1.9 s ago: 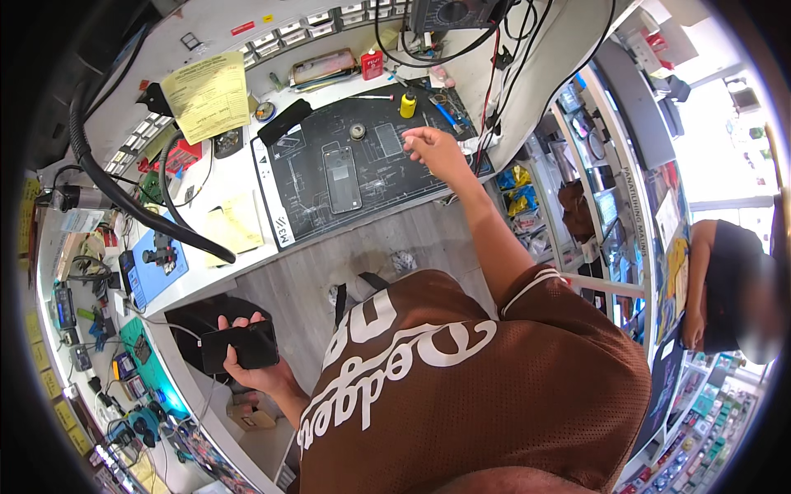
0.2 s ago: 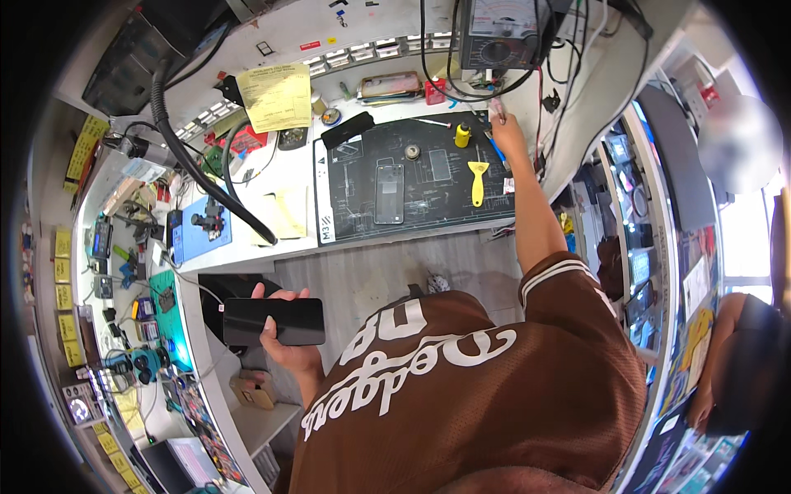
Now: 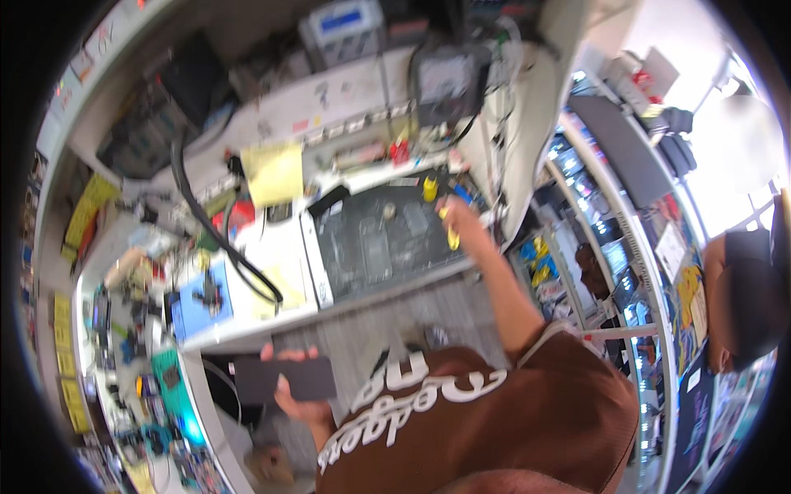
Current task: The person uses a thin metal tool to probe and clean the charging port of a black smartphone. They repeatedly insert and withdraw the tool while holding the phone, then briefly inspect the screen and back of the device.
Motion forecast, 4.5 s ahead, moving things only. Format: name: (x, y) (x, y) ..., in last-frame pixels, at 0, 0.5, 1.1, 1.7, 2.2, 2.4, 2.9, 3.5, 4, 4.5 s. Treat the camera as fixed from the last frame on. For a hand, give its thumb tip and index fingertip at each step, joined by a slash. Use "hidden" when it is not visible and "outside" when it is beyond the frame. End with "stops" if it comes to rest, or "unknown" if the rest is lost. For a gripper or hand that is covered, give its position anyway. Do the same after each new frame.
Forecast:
black smartphone with red port: (284, 379) (339, 336) (562, 267) (608, 279) (581, 275) (568, 277) (566, 288) (574, 288) (505, 272) (551, 265)
black curved metal tweezers: hidden (484, 317) (601, 361) (633, 350) (623, 352) (616, 359) (619, 354) (620, 350) (619, 363) (612, 318)
left hand: (279, 380)/(267, 344) (333, 336)/(350, 276) (553, 234)/(588, 229) (602, 234)/(640, 252) (568, 221)/(619, 234) (560, 234)/(602, 219) (560, 242)/(613, 224) (575, 237)/(624, 230) (515, 245)/(524, 174) (561, 206)/(583, 196)
right hand: (449, 206)/(439, 212) (478, 315)/(459, 304) (610, 346)/(584, 352) (651, 330)/(622, 328) (643, 323)/(602, 337) (635, 330)/(594, 346) (641, 316)/(590, 347) (638, 310)/(594, 340) (635, 322)/(602, 338) (615, 331)/(604, 296)

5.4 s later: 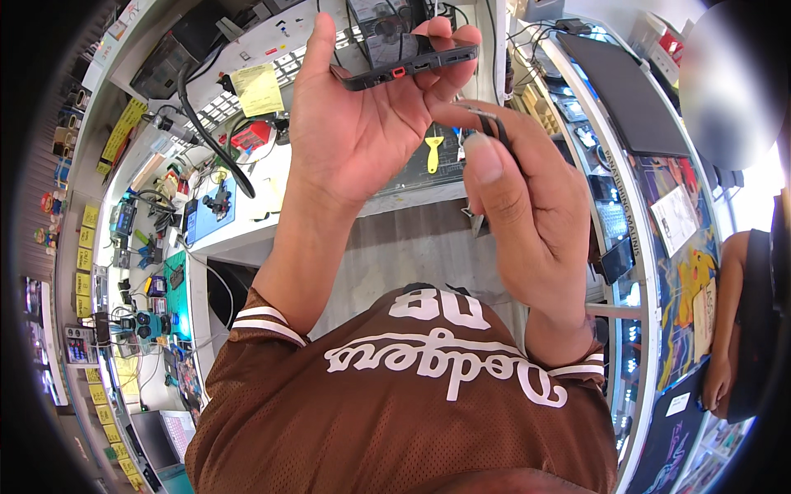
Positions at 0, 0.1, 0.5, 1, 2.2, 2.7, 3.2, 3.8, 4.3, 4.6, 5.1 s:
black smartphone with red port: (403, 59) (393, 63) (367, 62) (372, 61) (369, 75) (359, 83) (353, 84) (350, 88) (342, 91) (342, 93) (335, 99)
black curved metal tweezers: (497, 138) (496, 133) (462, 128) (497, 133) (451, 130) (445, 147) (445, 145) (410, 131) (384, 150) (406, 140) (404, 158)
left hand: (330, 18)/(436, 20) (319, 21)/(427, 16) (292, 25)/(404, 12) (289, 23)/(409, 12) (271, 30)/(404, 20) (273, 33)/(394, 23) (272, 41)/(379, 31) (268, 37)/(379, 24) (261, 47)/(366, 40) (262, 49)/(366, 34) (254, 52)/(363, 36)
right hand: (481, 148)/(459, 115) (472, 130)/(455, 98) (481, 126)/(445, 80) (480, 133)/(486, 109) (456, 139)/(436, 122) (448, 159)/(426, 142) (451, 160)/(429, 136) (438, 146)/(415, 128) (429, 167)/(410, 154) (425, 156)/(409, 140) (433, 173)/(408, 160)

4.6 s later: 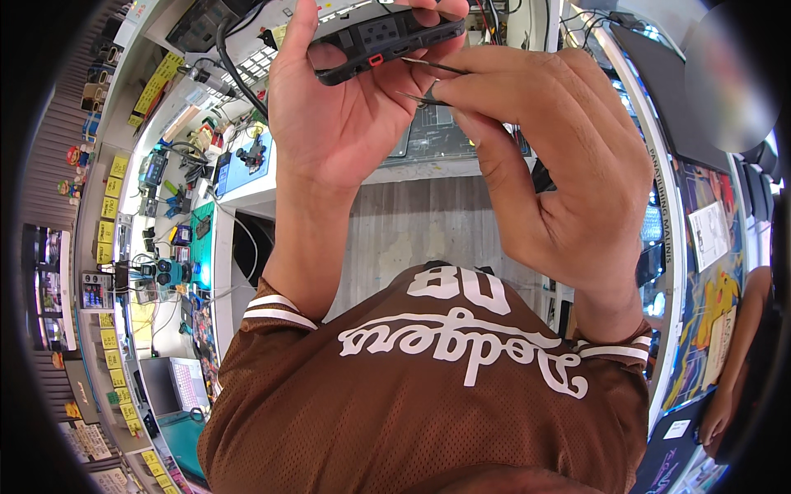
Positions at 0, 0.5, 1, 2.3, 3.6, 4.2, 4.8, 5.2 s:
black smartphone with red port: (386, 42) (378, 47) (358, 45) (362, 44) (363, 59) (393, 172) (442, 159) (413, 153)
black curved metal tweezers: (452, 86) (448, 109) (455, 99) (435, 93) (477, 140) (466, 145) (476, 213) (452, 198)
left hand: outside outside (279, 3)/outside (283, 5)/outside (301, 21)/(397, 5) (359, 124)/(430, 106) (414, 127)/(474, 124) (384, 123)/(442, 117)
right hand: (471, 107)/(456, 85) (478, 129)/(452, 109) (467, 111)/(446, 92) (470, 124)/(444, 103) (468, 151)/(453, 123) (471, 160)/(468, 144) (481, 203)/(483, 192) (642, 245)/(650, 273)

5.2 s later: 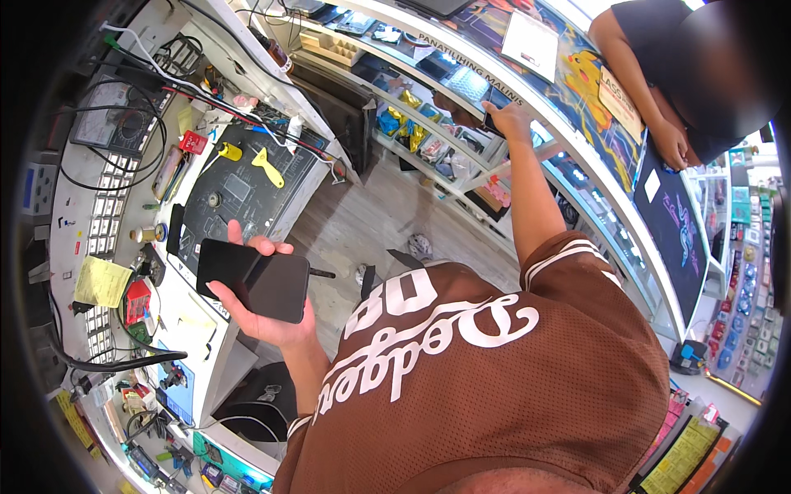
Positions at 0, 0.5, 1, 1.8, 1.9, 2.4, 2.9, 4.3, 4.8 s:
black smartphone with red port: (253, 279) (239, 292) (236, 290) (240, 302) (240, 304) (238, 313) (244, 318) (186, 268) (178, 272)
black curved metal tweezers: (316, 272) (301, 278) (300, 276) (301, 287) (301, 289) (299, 296) (305, 301) (280, 300) (232, 311)
smartphone with chat screen: (493, 121) (491, 134) (477, 139) (454, 153) (454, 154) (507, 112) (502, 105) hidden hidden
left hand: (210, 288)/(238, 224) (196, 302)/(219, 237) (191, 300)/(218, 232) (196, 313)/(217, 247) unknown
right hand: (481, 102)/(507, 111) (513, 120)/(478, 114) (522, 119)/(460, 115) (504, 123)/(434, 128) (505, 124)/(436, 130) (535, 95)/(516, 99) (488, 97)/(521, 102) (280, 304)/(263, 290) (237, 315)/(222, 296)

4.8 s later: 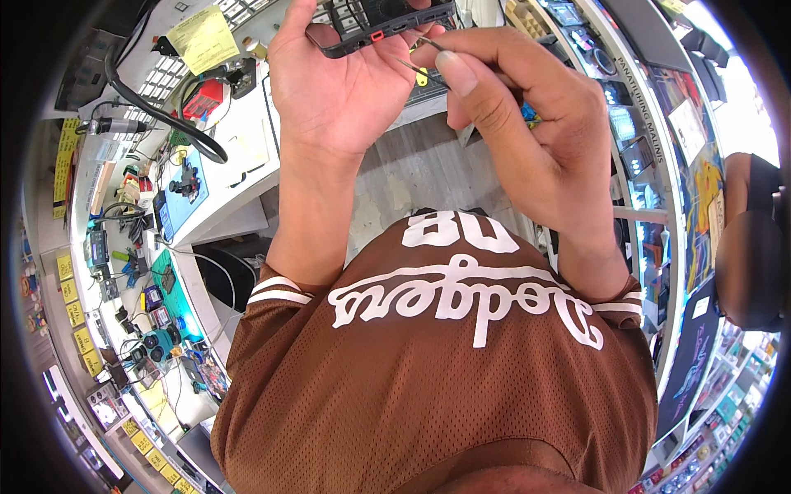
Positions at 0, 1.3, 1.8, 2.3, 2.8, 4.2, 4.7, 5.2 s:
black smartphone with red port: (381, 20) (375, 17) (382, 5) (399, 5) outside (381, 13) (354, 7) (366, 3)
black curved metal tweezers: (439, 72) (496, 95) (508, 87) (480, 92) (507, 89) (465, 96) (473, 109) (484, 82)
right hand: (454, 73)/(435, 56) (498, 77)/(462, 67) (517, 49)/(480, 41) (491, 55)/(441, 41) (513, 36)/(456, 36) (478, 77)/(442, 67) (496, 84)/(461, 79) (510, 45)/(482, 38)

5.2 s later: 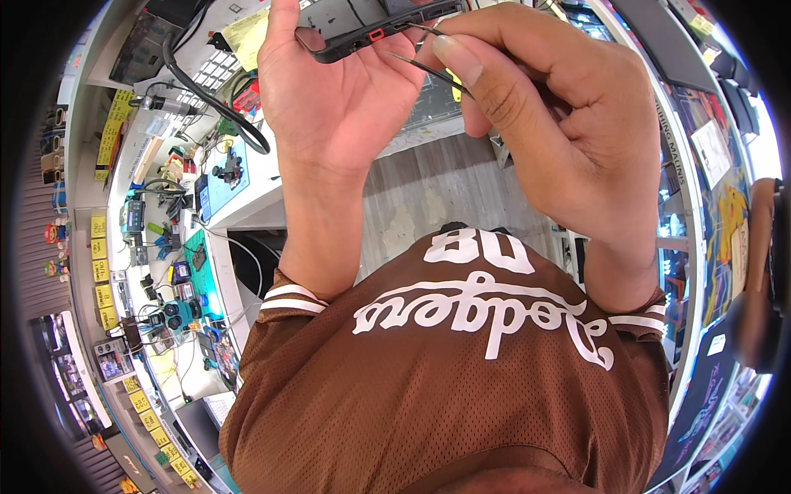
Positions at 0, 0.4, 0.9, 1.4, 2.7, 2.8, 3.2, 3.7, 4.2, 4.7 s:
black smartphone with red port: (374, 22) (376, 34) (374, 39) (373, 33) (369, 36) (365, 37) (369, 85) (433, 139) (419, 129) (438, 165)
black curved metal tweezers: (450, 78) (443, 97) (447, 105) (460, 119) (463, 132) (460, 131) (422, 181) hidden hidden hidden
left hand: outside outside outside outside (272, 3)/outside outside (320, 58)/(393, 37) (401, 108)/(458, 111) (390, 95)/(450, 100) (411, 107)/(459, 115)
right hand: (463, 46)/(450, 45) (428, 57)/(431, 69) (462, 72)/(446, 65) (465, 89)/(442, 100) (456, 95)/(429, 115) (450, 98)/(430, 118) (437, 183)/(434, 172) (404, 68)/(388, 57) (337, 15)/(365, 21) (342, 133)/(356, 108)

